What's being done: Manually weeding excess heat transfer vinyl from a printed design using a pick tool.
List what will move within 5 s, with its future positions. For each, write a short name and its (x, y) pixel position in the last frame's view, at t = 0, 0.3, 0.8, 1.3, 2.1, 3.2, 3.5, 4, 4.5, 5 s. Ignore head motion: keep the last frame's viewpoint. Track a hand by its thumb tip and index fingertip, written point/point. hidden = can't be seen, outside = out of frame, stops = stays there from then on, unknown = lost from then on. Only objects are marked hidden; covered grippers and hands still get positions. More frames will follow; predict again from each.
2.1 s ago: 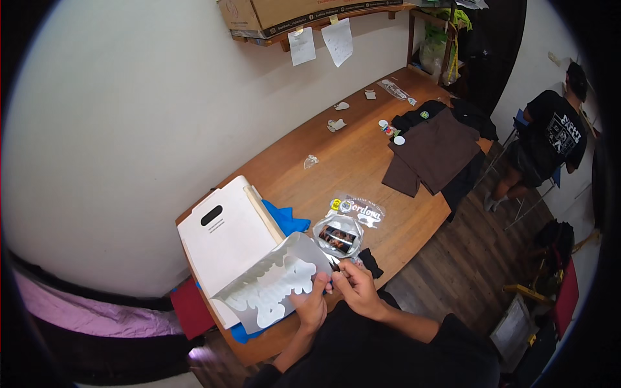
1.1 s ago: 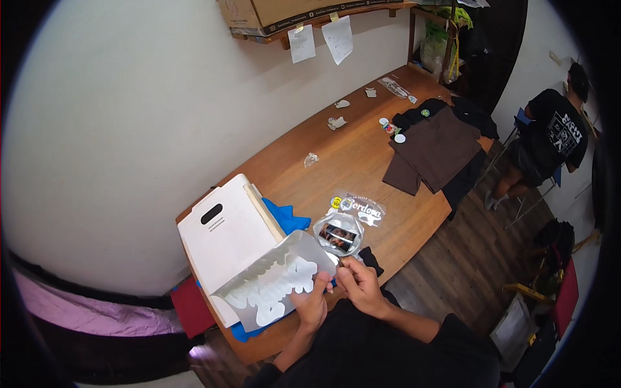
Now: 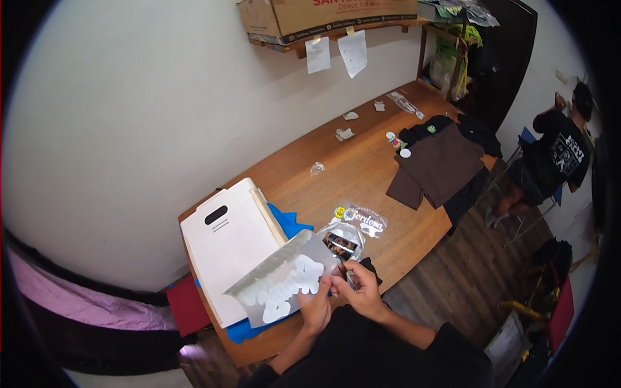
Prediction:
translucent transfer film sheet with white designs: (283, 278) (309, 264) (321, 257) (338, 302) (332, 304) stops
small black metal snips: (343, 271) (351, 258) (352, 262) (360, 266) (358, 269) (344, 281) (345, 281) (345, 281) (346, 282) (358, 269)
left hand: (321, 276)/(315, 266) (324, 278)/(339, 269) (335, 289)/(326, 261) (319, 279)/(317, 277) (318, 275)/(315, 274) (316, 284)/(314, 281) (317, 285)/(314, 282) (317, 286)/(315, 283) (318, 286)/(315, 281) (316, 281)/(314, 278)
right hand: (334, 277)/(333, 272) (339, 263)/(340, 262) (340, 272)/(339, 266) (348, 275)/(340, 261) (343, 274)/(339, 267) (334, 288)/(333, 282) (335, 288)/(333, 282) (336, 287)/(336, 282) (338, 287)/(338, 283) (346, 279)/(343, 272)

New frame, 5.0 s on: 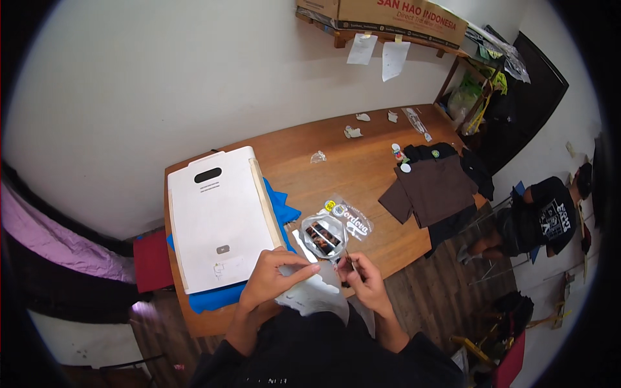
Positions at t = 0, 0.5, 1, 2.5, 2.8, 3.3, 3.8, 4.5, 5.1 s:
translucent transfer film sheet with white designs: (317, 294) (321, 261) (339, 265) (342, 249) (301, 243) (281, 233) (259, 237) (250, 239) (253, 241)
small black metal snips: (351, 265) (369, 243) (386, 241) (388, 222) (361, 239) (329, 253) (305, 272) (298, 273) (295, 276)
left hand: (310, 269)/(306, 264) (295, 247)/(293, 233) (326, 255)/(319, 243) (337, 271)/(330, 256) (310, 262)/(303, 248) (292, 254)/(288, 240) (284, 263)/(273, 241) (275, 266)/(262, 244) (274, 268)/(260, 243)
right hand: (338, 272)/(336, 265) (349, 249)/(351, 247) (368, 247)/(366, 240) (376, 225)/(369, 216) (361, 244)/(341, 235) (327, 264)/(318, 258) (303, 277)/(298, 274) (291, 278)/(287, 275) (286, 282)/(282, 278)

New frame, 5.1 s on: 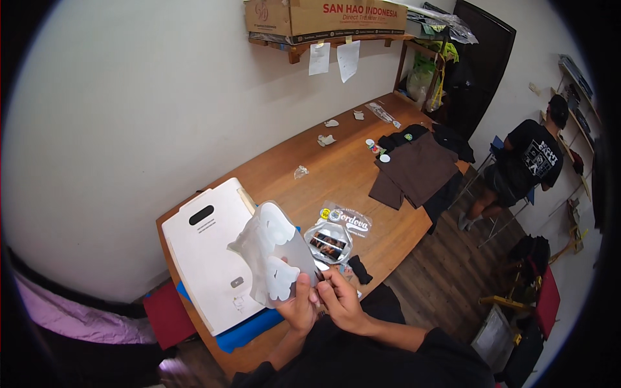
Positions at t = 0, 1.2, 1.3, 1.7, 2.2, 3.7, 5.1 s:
translucent transfer film sheet with white designs: (272, 255) (274, 254) (272, 254) (276, 257) (277, 258) (288, 255) (306, 243)
small black metal snips: (321, 276) (324, 268) (325, 268) (328, 266) (327, 274) (333, 267) (348, 252)
left hand: (300, 274)/(279, 256) (306, 272)/(282, 256) (306, 272)/(283, 256) (309, 274)/(285, 258) (309, 277)/(285, 259) (317, 272)/(293, 255) (333, 257)/(305, 247)
right hand: (315, 285)/(309, 282) (321, 276)/(314, 276) (321, 276)/(315, 276) (325, 274)/(319, 273) (325, 282)/(318, 280) (329, 276)/(324, 273) (347, 259)/(341, 256)

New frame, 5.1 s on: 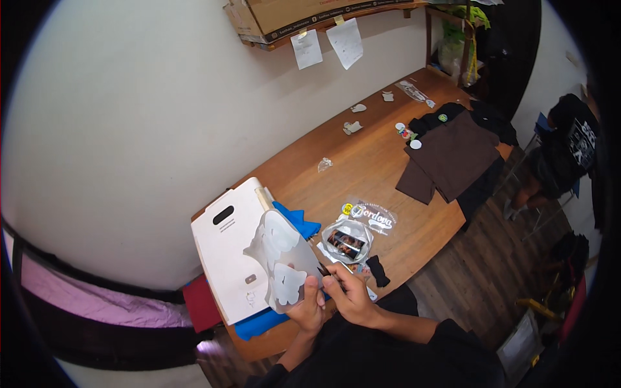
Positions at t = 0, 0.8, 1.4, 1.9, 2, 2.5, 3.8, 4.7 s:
translucent transfer film sheet with white designs: (282, 260) (351, 237) (361, 233) (352, 230) (344, 232) (305, 249) (299, 250) (299, 247)
small black metal snips: (325, 273) (386, 219) (395, 223) (384, 224) (376, 226) (342, 231) (342, 271) (340, 266)
left hand: (307, 277)/(283, 262) (376, 243)/(347, 239) (385, 236)/(369, 237) (374, 236)/(357, 237) (369, 240)/(351, 239) (337, 261)/(310, 248) (320, 269)/(301, 252) (319, 264)/(300, 247)
right hand: (320, 280)/(318, 275) (387, 226)/(382, 231) (398, 230)/(390, 235) (384, 231)/(380, 235) (376, 234)/(372, 238) (342, 241)/(336, 246) (334, 280)/(332, 274) (334, 276)/(335, 269)

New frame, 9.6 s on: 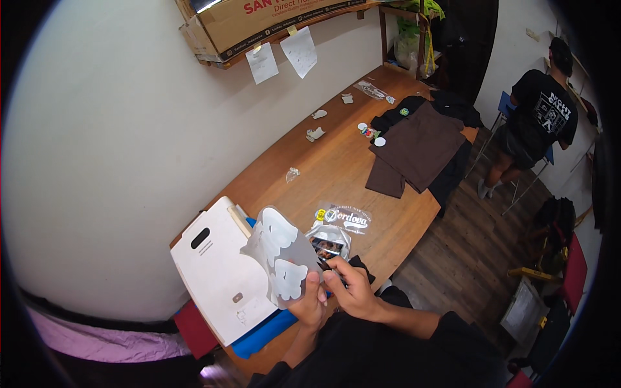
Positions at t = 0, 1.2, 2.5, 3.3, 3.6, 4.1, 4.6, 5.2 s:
translucent transfer film sheet with white designs: (280, 257) (283, 257) (280, 260) (293, 260) (284, 260) (286, 257) (279, 258) (278, 262)

